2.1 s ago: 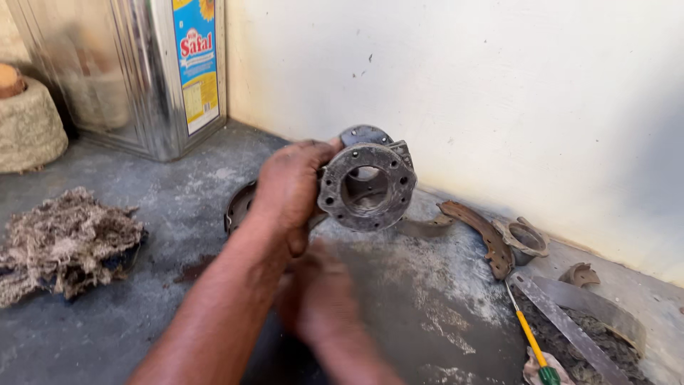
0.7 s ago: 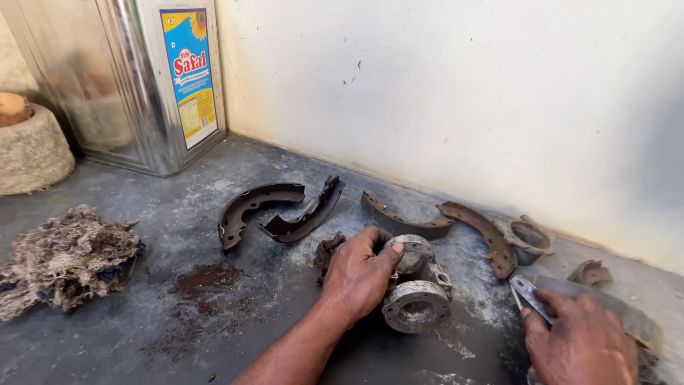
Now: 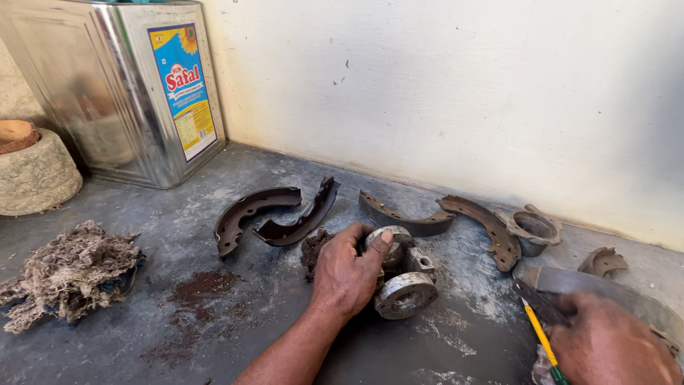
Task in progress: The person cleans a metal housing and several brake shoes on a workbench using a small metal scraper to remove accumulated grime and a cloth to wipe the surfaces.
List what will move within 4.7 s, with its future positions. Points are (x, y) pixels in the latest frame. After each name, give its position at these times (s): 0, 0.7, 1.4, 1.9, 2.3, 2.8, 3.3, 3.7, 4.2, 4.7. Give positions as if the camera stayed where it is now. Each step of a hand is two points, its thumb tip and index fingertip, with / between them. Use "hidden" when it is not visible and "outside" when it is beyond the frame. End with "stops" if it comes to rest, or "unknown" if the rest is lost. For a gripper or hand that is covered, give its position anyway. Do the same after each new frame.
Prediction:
flat metal scraper blade: (545, 307) (429, 318) (434, 310) (432, 315) (425, 319) (430, 325) (430, 324) (428, 324) (435, 319) (434, 318)
left hand: (389, 234)/(373, 242) (385, 235)/(367, 247) (384, 231)/(367, 249) (383, 231)/(366, 246) stops
right hand: (559, 332)/(566, 310) (449, 335)/(447, 309) (444, 332)/(438, 309) (436, 333)/(435, 310) (420, 339)/(420, 293) (426, 333)/(424, 302) (442, 342)/(431, 311) (439, 343)/(430, 311) (436, 336)/(430, 302) (441, 337)/(430, 306)

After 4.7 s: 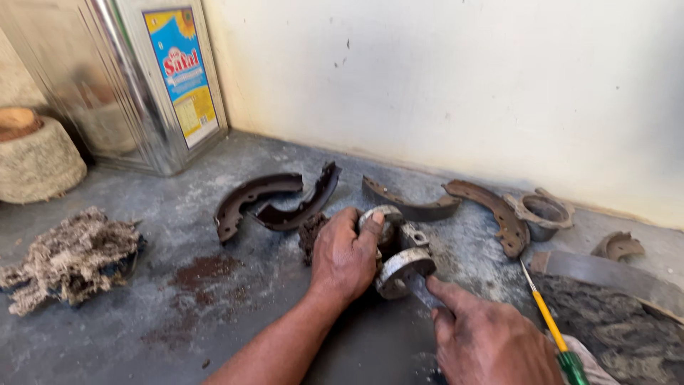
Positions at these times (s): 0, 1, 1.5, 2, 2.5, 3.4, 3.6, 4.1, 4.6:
round flanged metal housing: (401, 253) (399, 253) (400, 254) (398, 254) (396, 253) (401, 244) (404, 249) (390, 246) (386, 255)
flat metal scraper blade: (429, 296) (423, 299) (427, 295) (421, 301) (418, 300) (448, 289) (453, 296) (472, 280) (466, 277)
left hand: (379, 214)/(362, 228) (378, 214)/(363, 229) (379, 215)/(362, 232) (375, 218)/(360, 233) (372, 217)/(357, 233) (408, 261)/(374, 199) (415, 308)/(382, 189) (381, 223)/(364, 210) (368, 208)/(376, 227)
right hand: (441, 320)/(430, 289) (427, 314)/(426, 290) (421, 309)/(420, 283) (417, 314)/(418, 288) (422, 313)/(424, 288) (459, 314)/(452, 277) (463, 315)/(456, 281) (471, 303)/(478, 262) (465, 294)/(472, 260)

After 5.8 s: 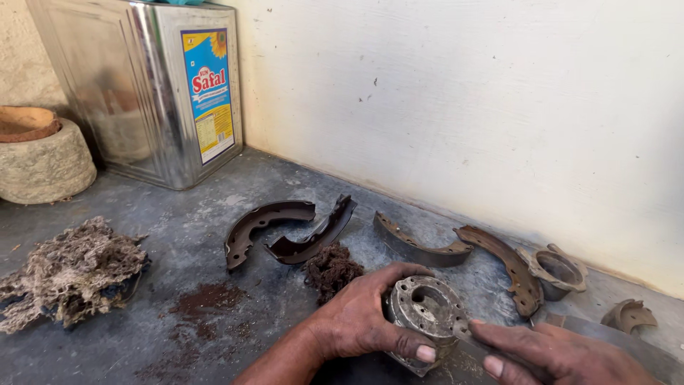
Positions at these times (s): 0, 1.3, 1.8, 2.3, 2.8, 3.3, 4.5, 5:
round flanged metal housing: (424, 319) (419, 313) (410, 308) (406, 308) (408, 306) (423, 307) (420, 306) (402, 307)
flat metal scraper blade: (489, 354) (449, 330) (437, 319) (425, 307) (419, 301) (446, 328) (442, 333) (418, 309)
right hand: (486, 358)/(478, 327) (442, 343)/(440, 318) (429, 334)/(430, 305) (422, 319)/(424, 302) (415, 311)/(418, 293) (429, 331)/(428, 304) (437, 352)/(431, 319) (421, 330)/(422, 312)

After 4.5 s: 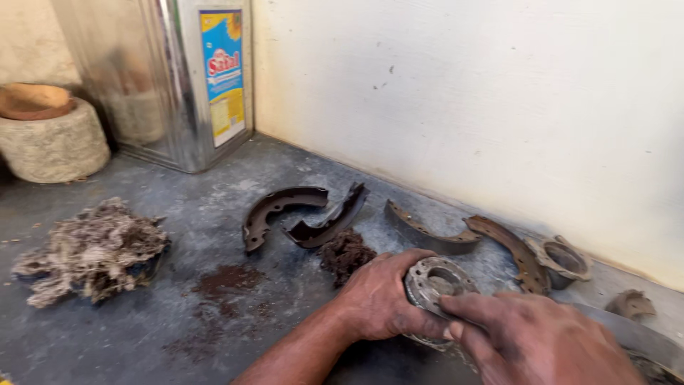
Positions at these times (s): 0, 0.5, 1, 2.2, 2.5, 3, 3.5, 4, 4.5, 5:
round flanged metal housing: (439, 293) (422, 293) (430, 295) (434, 297) (438, 296) (436, 298) (436, 292) (435, 299) (440, 313) (438, 307)
flat metal scraper blade: (460, 319) (437, 295) (446, 294) (473, 322) (500, 318) (482, 326) (483, 326) (490, 325) (490, 331) (500, 328)
left hand: (452, 339)/(432, 257) (439, 340)/(433, 267) (444, 340)/(432, 261) (454, 352)/(430, 266) (448, 349)/(428, 263) (447, 347)/(425, 262) (446, 341)/(424, 261) (464, 355)/(410, 267) (460, 349)/(426, 258) (463, 342)/(431, 265)
right hand: (455, 337)/(449, 306) (441, 316)/(440, 298) (439, 308)/(441, 289) (455, 336)/(474, 293) (476, 322)/(508, 284) (472, 347)/(490, 300) (475, 339)/(489, 299) (477, 329)/(499, 297) (478, 332)/(484, 298) (501, 339)/(495, 315)

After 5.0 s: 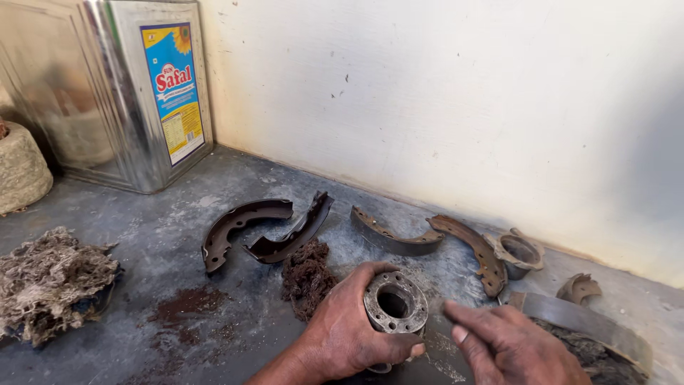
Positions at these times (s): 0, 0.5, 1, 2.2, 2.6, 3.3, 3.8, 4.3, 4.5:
flat metal scraper blade: (460, 324) (441, 327) (447, 327) (432, 307) (437, 311) (427, 290) (432, 295) (445, 311) (430, 297)
right hand: (460, 335)/(455, 311) (445, 339)/(440, 317) (446, 336)/(444, 317) (434, 322)/(432, 303) (438, 324)/(435, 304) (436, 308)/(434, 295) stops

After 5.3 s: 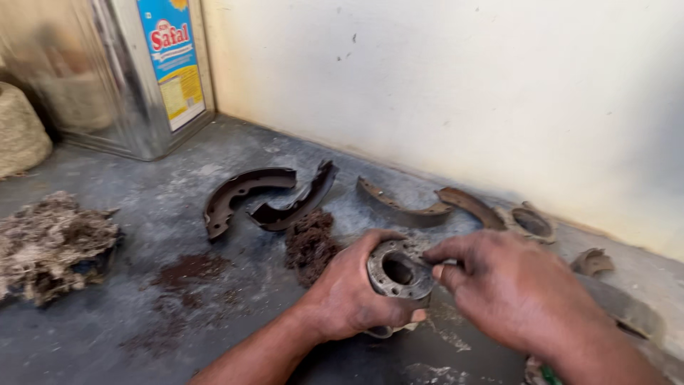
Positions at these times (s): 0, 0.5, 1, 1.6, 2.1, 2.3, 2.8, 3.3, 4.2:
flat metal scraper blade: (440, 262) (424, 253) (441, 261) (430, 260) (435, 267) (449, 296) (445, 292) (431, 266) (439, 274)
right hand: (436, 270)/(431, 260) (424, 265)/(421, 251) (433, 269)/(428, 254) (436, 277)/(433, 263) (442, 287)/(439, 275) (448, 313)/(443, 287) (450, 310)/(451, 290) (439, 282)/(438, 272) (437, 284)/(435, 264)

